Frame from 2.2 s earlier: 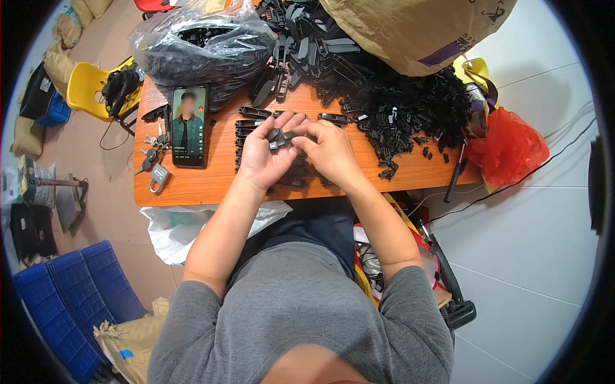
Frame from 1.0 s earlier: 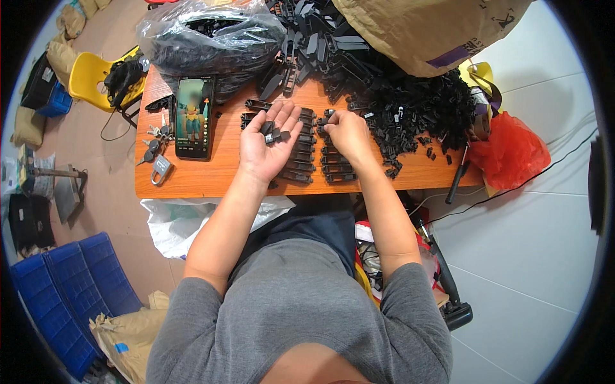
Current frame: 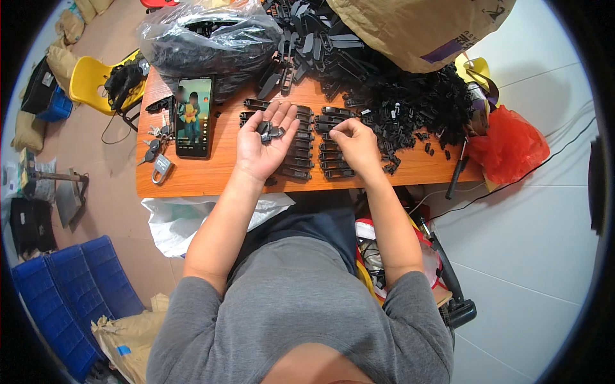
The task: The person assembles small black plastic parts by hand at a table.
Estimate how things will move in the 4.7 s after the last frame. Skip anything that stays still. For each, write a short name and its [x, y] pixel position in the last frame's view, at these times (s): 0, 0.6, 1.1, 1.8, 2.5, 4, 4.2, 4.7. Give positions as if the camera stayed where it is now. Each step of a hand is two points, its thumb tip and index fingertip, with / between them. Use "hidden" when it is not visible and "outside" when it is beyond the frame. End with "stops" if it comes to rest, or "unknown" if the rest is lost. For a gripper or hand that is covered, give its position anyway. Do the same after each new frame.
handful of small black plastic clips: [270, 132] [277, 134] [289, 136] [288, 137] [286, 139] [290, 145] [292, 145] [276, 144]
left hand: [260, 113]/[278, 101] [266, 111]/[288, 103] [280, 114]/[303, 105] unknown
right hand: [333, 132]/[335, 130] [325, 130]/[328, 126] [295, 143]/[300, 133] [330, 145]/[333, 148] [296, 149]/[301, 139] [299, 142]/[299, 132] [306, 143]/[305, 133] [337, 166]/[336, 165]

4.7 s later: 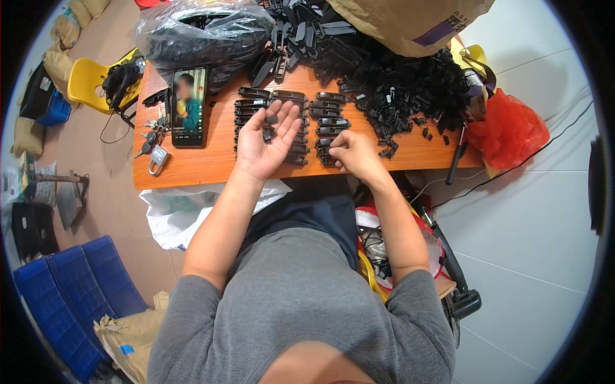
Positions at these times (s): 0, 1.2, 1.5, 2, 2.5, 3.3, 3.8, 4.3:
handful of small black plastic clips: [269, 131] [276, 142] [275, 142] [274, 144] [282, 145] [252, 138] [245, 137] [238, 135]
left hand: [261, 111]/[277, 103] [269, 114]/[292, 106] [269, 116]/[290, 108] [266, 117]/[288, 109] [268, 115]/[295, 105] [237, 112]/[259, 101] unknown
right hand: [332, 151]/[331, 150] [321, 140]/[322, 136] [331, 157]/[334, 157] [330, 158]/[333, 159] [295, 136]/[295, 128] [302, 98]/[301, 98] [284, 89]/[287, 92] [275, 90]/[280, 88]

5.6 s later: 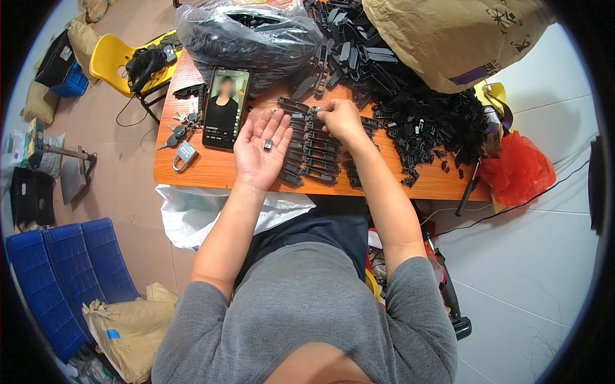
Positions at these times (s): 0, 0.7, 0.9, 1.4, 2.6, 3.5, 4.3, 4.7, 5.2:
small black plastic clip: hidden hidden hidden hidden hidden hidden [332, 94] [340, 132] [317, 129]
left hand: [249, 121]/[270, 112] [273, 114]/[304, 107] [272, 110]/[301, 103] [242, 113]/[261, 103] [251, 26]/[257, 22] [260, 21]/[258, 15] [320, 85]/[324, 97] [332, 125]/[337, 130] [248, 129]/[259, 134]
right hand: [320, 114]/[320, 115] [296, 146]/[296, 137] [293, 159]/[294, 151] [320, 123]/[320, 121] [349, 140]/[351, 142] [338, 146]/[340, 147] [336, 106]/[332, 97] [346, 133]/[342, 131] [321, 133]/[321, 133]

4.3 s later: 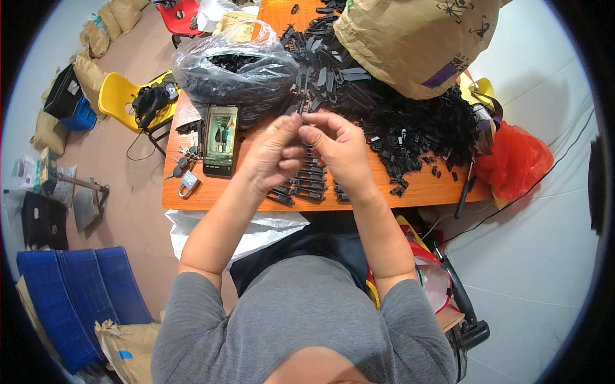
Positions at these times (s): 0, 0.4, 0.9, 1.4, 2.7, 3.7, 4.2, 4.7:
handful of small black plastic clips: hidden hidden [252, 179] [257, 173] [257, 176] [272, 179] [264, 177] [255, 178]
small black plastic clip: [303, 119] [317, 151] [306, 152] [301, 150] hidden hidden hidden hidden
left hand: [291, 113]/[297, 122] [309, 146]/[316, 150] [242, 157]/[251, 160] [248, 151]/[258, 155] [245, 158]/[255, 163] [260, 159]/[272, 162] [251, 158]/[263, 161] [242, 160]/[253, 164]
right hand: [305, 128]/[303, 121] [321, 151]/[319, 150] [309, 155]/[309, 155] [306, 154]/[312, 154] [302, 162]/[305, 164] [282, 180]/[282, 177] [303, 169]/[305, 166] [303, 172]/[306, 171]

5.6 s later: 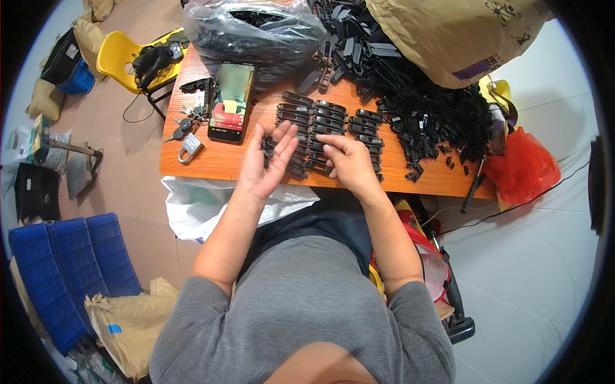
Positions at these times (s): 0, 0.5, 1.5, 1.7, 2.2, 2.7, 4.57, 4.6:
handful of small black plastic clips: [268, 147] [263, 148] [263, 151] [265, 151] [268, 151] [282, 154] [252, 144] [253, 145]
left hand: [256, 125]/[270, 130] [252, 127]/[263, 133] [254, 129]/[264, 134] [255, 130]/[266, 134] [258, 129]/[270, 133] [273, 131]/[288, 129] [240, 120]/[256, 109] [240, 121]/[255, 109]
right hand: [323, 150]/[320, 147] [320, 153]/[321, 152] [326, 159]/[326, 158] [322, 162]/[323, 161] [317, 159]/[324, 159] [297, 144]/[300, 138] [263, 118]/[266, 115] [257, 129]/[259, 126]

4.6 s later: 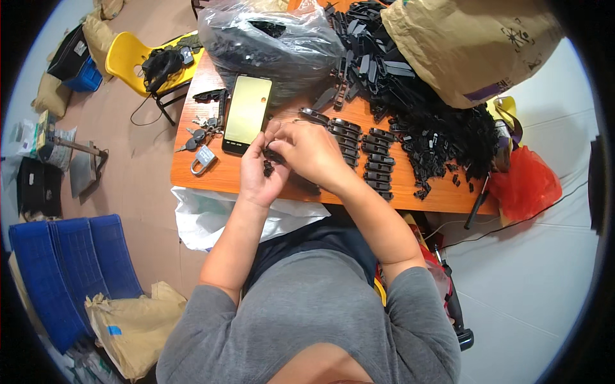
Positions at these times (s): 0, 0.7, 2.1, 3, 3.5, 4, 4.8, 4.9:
handful of small black plastic clips: [271, 159] [288, 163] [255, 169] [273, 164] [280, 168] [266, 164] stops
left hand: [258, 134]/[274, 124] [280, 135]/[295, 130] [243, 147]/[254, 142] [261, 137]/[281, 128] [268, 140]/[290, 133] [257, 140]/[278, 134] [251, 138]/[272, 130] [254, 136]/[276, 128]
right hand: [277, 145]/[279, 141] [302, 156]/[299, 148] [309, 117]/[306, 118] [292, 150]/[293, 145] [300, 157]/[299, 151] [313, 137]/[315, 137] [286, 137]/[286, 135] [278, 149]/[276, 148]

